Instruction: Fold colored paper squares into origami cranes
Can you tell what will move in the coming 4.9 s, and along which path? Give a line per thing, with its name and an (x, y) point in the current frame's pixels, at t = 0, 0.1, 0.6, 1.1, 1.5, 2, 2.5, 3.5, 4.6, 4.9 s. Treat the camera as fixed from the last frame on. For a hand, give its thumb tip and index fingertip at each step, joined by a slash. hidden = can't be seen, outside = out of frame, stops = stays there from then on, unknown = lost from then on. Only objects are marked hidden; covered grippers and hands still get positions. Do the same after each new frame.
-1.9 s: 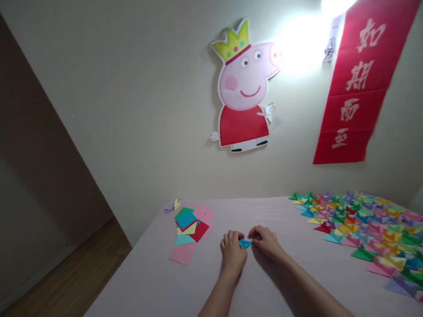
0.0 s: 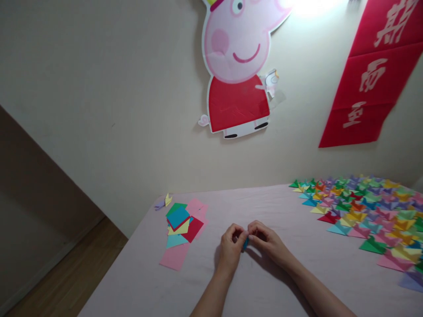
partly folded blue origami paper: (245, 242) (247, 241) (251, 240) (252, 236) stops
left hand: (246, 231)/(245, 237) (246, 231)/(245, 238) (246, 234)/(247, 237) (246, 237)/(249, 237) (244, 235)/(246, 235) (242, 239)/(250, 236) (242, 241)/(250, 235) (248, 237)/(249, 238) (249, 230)/(249, 234) (248, 229)/(248, 234)
right hand: (248, 234)/(250, 238) (249, 233)/(251, 238) (250, 232)/(252, 237) (250, 231)/(251, 233) (253, 232)/(254, 235) (256, 236)/(254, 236) (258, 241)/(252, 243) (256, 237)/(255, 240) (256, 232)/(255, 235) (254, 231)/(254, 234)

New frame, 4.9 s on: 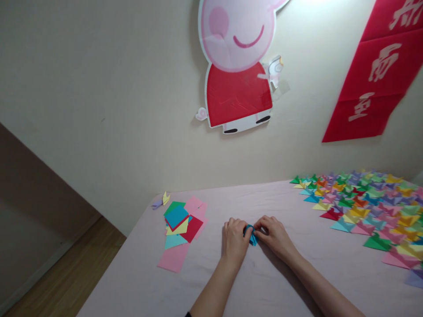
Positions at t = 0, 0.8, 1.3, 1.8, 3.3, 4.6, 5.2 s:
partly folded blue origami paper: (251, 234) (251, 235) (249, 231) (251, 224) (255, 226) stops
left hand: (249, 228)/(250, 233) (249, 227)/(251, 230) (250, 226)/(249, 223) (253, 228)/(247, 215) (256, 232)/(256, 222) (254, 224)/(253, 223) (254, 224)/(252, 223)
right hand: (256, 230)/(255, 232) (254, 230)/(254, 233) (254, 227)/(256, 231) (257, 223)/(257, 225) (257, 225)/(251, 224) (256, 221)/(257, 224) (260, 217)/(262, 226)

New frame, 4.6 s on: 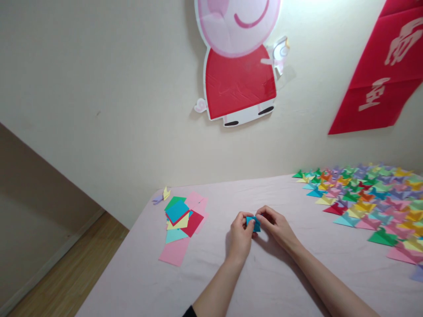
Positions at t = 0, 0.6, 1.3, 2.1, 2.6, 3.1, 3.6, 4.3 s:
left hand: (255, 219)/(254, 217) (255, 219)/(253, 218) (253, 225)/(254, 218) (253, 236)/(256, 222) (251, 245)/(253, 230) (252, 255)/(255, 236) (250, 254)/(254, 236) (250, 241)/(250, 235)
right hand: (257, 215)/(258, 219) (261, 212)/(264, 221) (261, 214)/(262, 221) (259, 217)/(259, 216) (259, 217)/(259, 216) (252, 222)/(258, 216) (260, 216)/(256, 211) (264, 221)/(253, 219)

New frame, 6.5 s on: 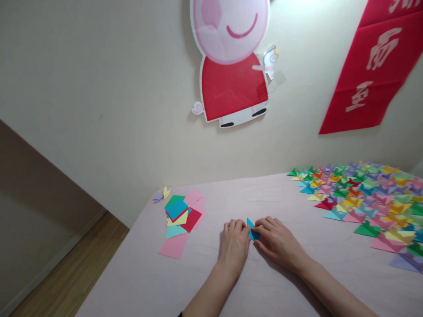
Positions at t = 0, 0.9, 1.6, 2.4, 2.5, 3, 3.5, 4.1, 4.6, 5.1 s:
left hand: (250, 237)/(252, 231) (250, 235)/(251, 232) (250, 234)/(251, 233) (249, 232)/(252, 233) (250, 234)/(252, 234) (249, 236)/(252, 234) (254, 237)/(253, 232) (251, 228)/(253, 229) stops
right hand: (258, 238)/(253, 235) (255, 237)/(255, 236) (257, 234)/(255, 237) (261, 233)/(255, 236) (260, 232)/(255, 236) (259, 236)/(254, 237) (257, 229)/(256, 234) (262, 225)/(261, 230) (260, 223)/(260, 228) (259, 224)/(259, 228)

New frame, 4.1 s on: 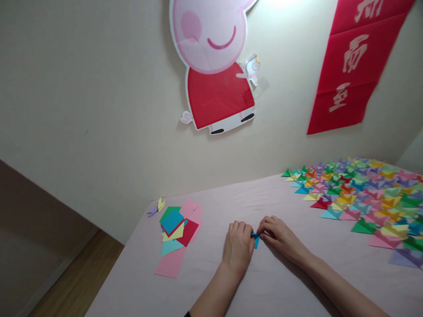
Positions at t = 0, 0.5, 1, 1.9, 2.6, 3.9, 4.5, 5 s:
partly folded blue origami paper: (255, 239) (255, 238) (254, 238) (252, 236) (251, 237) (251, 225) stops
left hand: (249, 236)/(252, 237) (250, 235)/(252, 235) (250, 234)/(252, 234) (247, 230)/(249, 232) (248, 226)/(250, 231) (253, 229)/(258, 228) (260, 234)/(263, 232) (252, 221)/(257, 231)
right hand: (260, 232)/(260, 237) (259, 230)/(259, 235) (257, 231)/(257, 236) (254, 230)/(256, 235) (252, 230)/(255, 233) (251, 224)/(251, 226) (250, 225)/(248, 228) (252, 221)/(253, 225)

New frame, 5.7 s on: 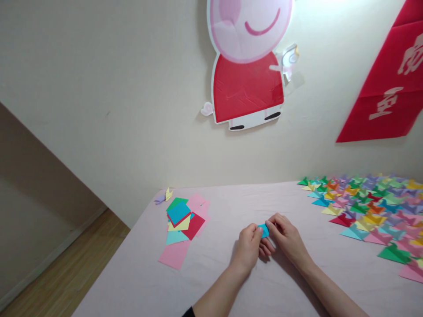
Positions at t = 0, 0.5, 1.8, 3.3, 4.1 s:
partly folded blue origami paper: (264, 231) (261, 240) (261, 236) (264, 235) (261, 238)
left hand: (263, 225)/(265, 236) (253, 243)/(257, 230) (250, 261)/(254, 245) (263, 245)/(266, 241) (264, 243)/(261, 235)
right hand: (267, 220)/(270, 231) (264, 227)/(265, 234) (260, 232)/(261, 217) (273, 227)/(262, 217) (272, 236)/(265, 239)

